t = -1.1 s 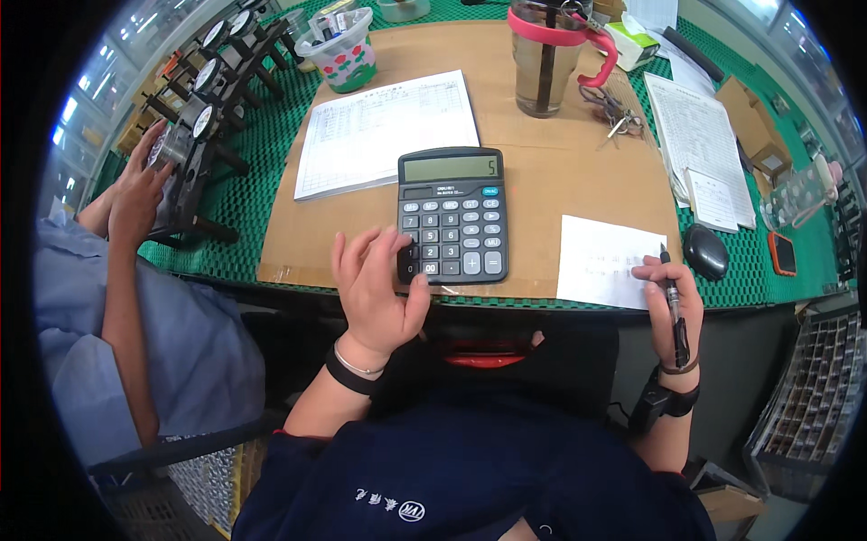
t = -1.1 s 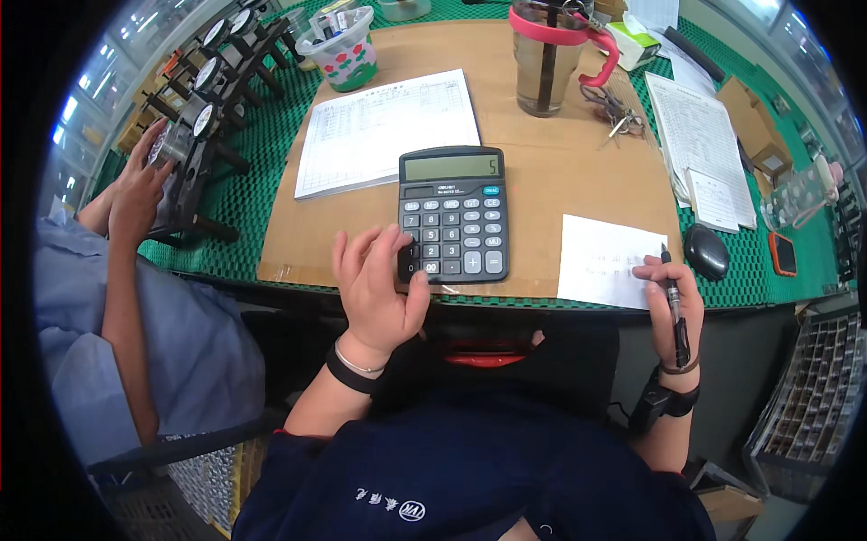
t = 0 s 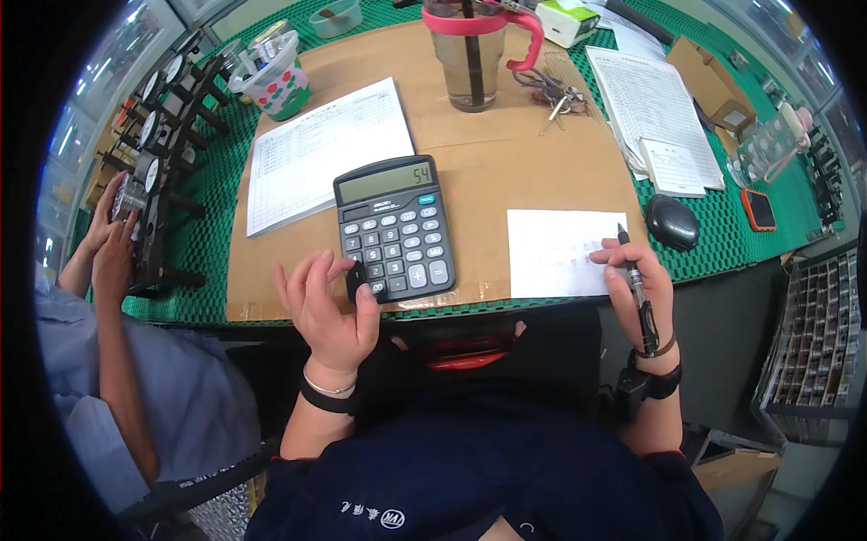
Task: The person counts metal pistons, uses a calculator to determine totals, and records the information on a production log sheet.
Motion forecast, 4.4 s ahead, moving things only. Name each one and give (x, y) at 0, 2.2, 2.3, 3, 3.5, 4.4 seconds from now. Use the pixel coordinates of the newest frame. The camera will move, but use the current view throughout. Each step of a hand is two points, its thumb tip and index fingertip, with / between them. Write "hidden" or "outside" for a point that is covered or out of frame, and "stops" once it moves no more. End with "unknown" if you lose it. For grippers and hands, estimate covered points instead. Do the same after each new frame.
black and clear pen: (638, 288) (602, 289) (604, 289) (638, 288) stops
left hand: (364, 289)/(326, 251) (324, 264)/(294, 234) (324, 262)/(295, 232) (365, 287)/(324, 252) (448, 325)/(426, 276) (404, 304)/(362, 256)
right hand: (607, 271)/(609, 259) (584, 269)/(594, 259) (584, 268)/(595, 259) (610, 272)/(610, 261) unknown

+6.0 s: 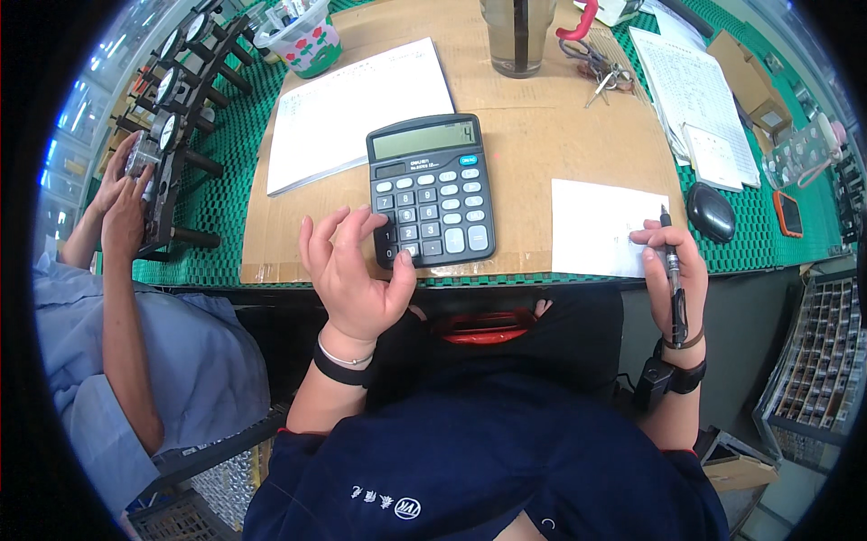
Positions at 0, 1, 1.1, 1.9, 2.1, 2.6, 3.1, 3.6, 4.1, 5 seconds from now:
left hand: (403, 253)/(368, 207) (446, 273)/(403, 212) (439, 270)/(388, 205) (455, 253)/(404, 174) (503, 232)/(465, 138) (424, 236)/(358, 168) (408, 246)/(371, 206) (419, 251)/(394, 205) (423, 262)/(396, 211) (451, 272)/(418, 199)

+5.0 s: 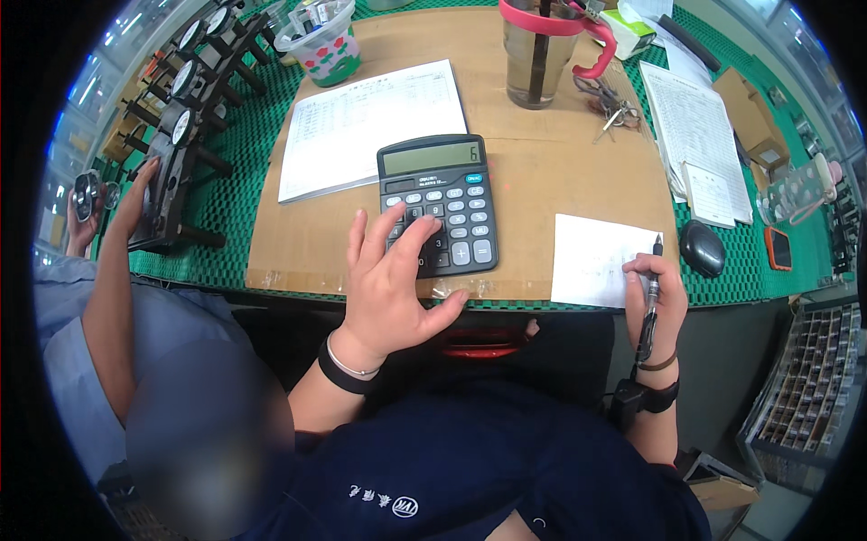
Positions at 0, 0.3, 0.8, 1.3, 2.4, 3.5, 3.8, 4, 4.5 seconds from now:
black and clear pen: (652, 298) (648, 293) (599, 289) (595, 278) (600, 282) (590, 261) (592, 249) (595, 246) (611, 291)
left hand: (456, 292)/(431, 223) (468, 315)/(464, 250) (367, 244)/(349, 210) (393, 242)/(378, 197) (382, 242)/(367, 197) (368, 216)/(359, 190) (372, 198)/(364, 177) (381, 201)/(371, 178) (390, 230)/(367, 191)
right hand: (632, 275)/(638, 268) (628, 271)/(634, 264) (604, 274)/(607, 265) (593, 268)/(608, 254) (598, 272)/(612, 259) (589, 251)/(603, 244) (592, 242)/(604, 234) (596, 240)/(608, 231) (627, 259)/(621, 264)

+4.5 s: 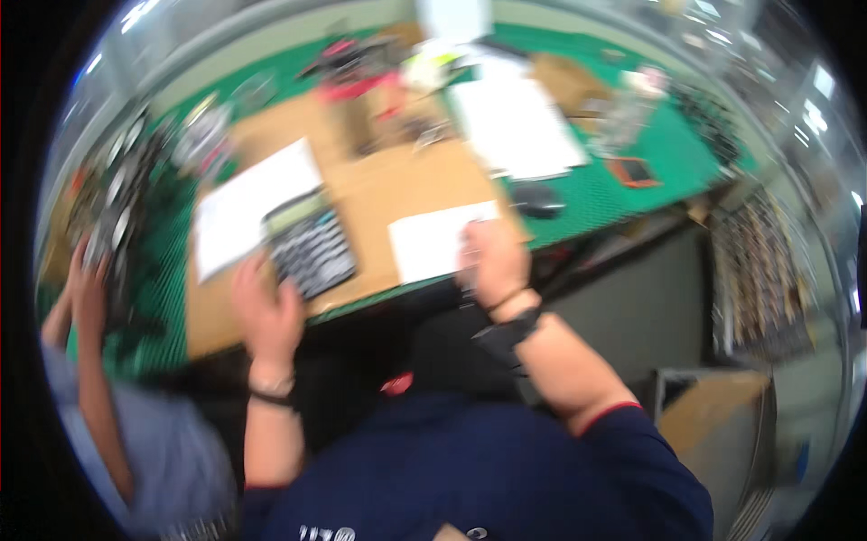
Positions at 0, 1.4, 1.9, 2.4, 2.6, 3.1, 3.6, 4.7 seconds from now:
black and clear pen: (470, 268) (488, 260) (490, 260) (470, 281) (469, 280) (528, 245) (534, 236) (499, 217)
left hand: (285, 282)/(260, 256) (343, 285)/(305, 245) (394, 323)/(374, 285) (420, 316)/(416, 280) (420, 318)/(417, 281) (423, 314)/(428, 276) stops
right hand: (470, 237)/(470, 244) (481, 248)/(474, 236) (480, 249)/(475, 235) (459, 280)/(456, 258) (464, 278)/(457, 259) (499, 229)/(495, 220) (506, 227)/(498, 218) (453, 214)/(461, 217)

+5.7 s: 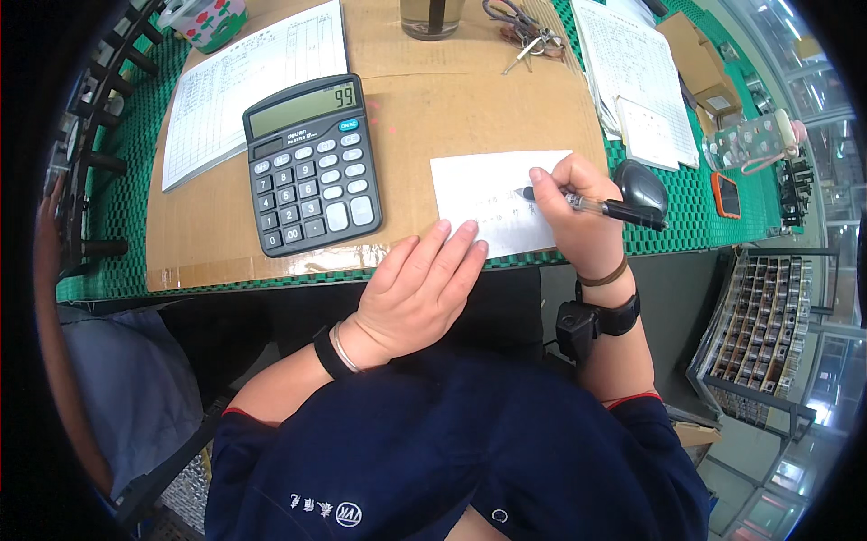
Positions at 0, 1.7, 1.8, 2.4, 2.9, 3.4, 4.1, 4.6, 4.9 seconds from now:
black and clear pen: (589, 204) (709, 142) (725, 124) (561, 147) (721, 204) (599, 180) (621, 237) stops
small pad of printed forms: (648, 133) (664, 135) (658, 116) (523, 124) (726, 213) (540, 225) stops
left hand: (451, 275)/(480, 243) (488, 298)/(515, 243) (555, 319)/(572, 252) (677, 332)/(641, 338) (512, 285)/(518, 263) (498, 283)/(518, 261) (512, 285)/(525, 269) (517, 322)/(527, 321) (507, 288)/(528, 276)
right hand: (528, 177)/(548, 196) (679, 102)/(681, 111) (689, 70)/(683, 78) (518, 106)/(556, 89) (713, 168)/(687, 147) (544, 167)/(544, 144) (551, 221)/(575, 233) (562, 207)/(581, 229) (547, 213)/(571, 231)

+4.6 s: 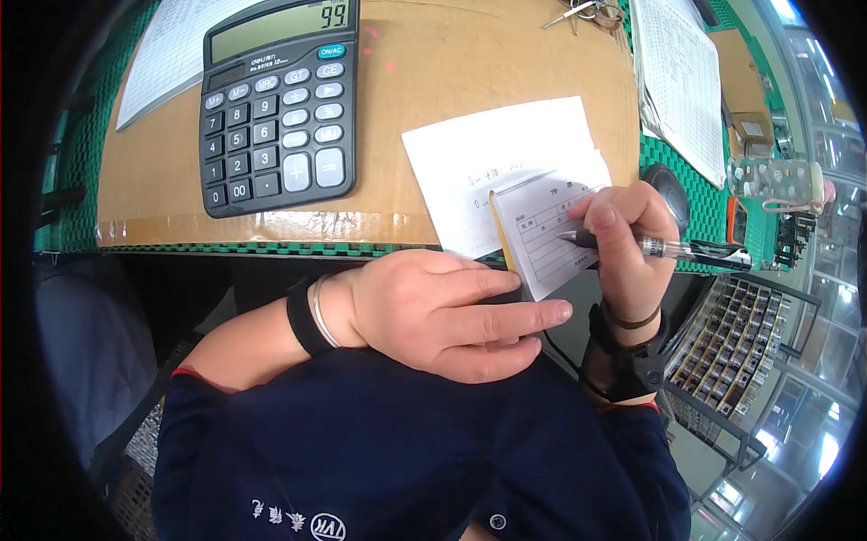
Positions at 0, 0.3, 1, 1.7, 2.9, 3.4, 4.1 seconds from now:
black and clear pen: (653, 248) (644, 251) (643, 254) (654, 250) (682, 235) stops
left hand: (505, 328)/(519, 332) (499, 283)/(527, 276) (500, 284)/(527, 275) stops
right hand: (587, 204)/(603, 235) (565, 206)/(589, 233) (560, 207)/(585, 230) (580, 199)/(594, 228) (619, 178)/(626, 213) (616, 179)/(625, 214) (621, 174)/(627, 210)

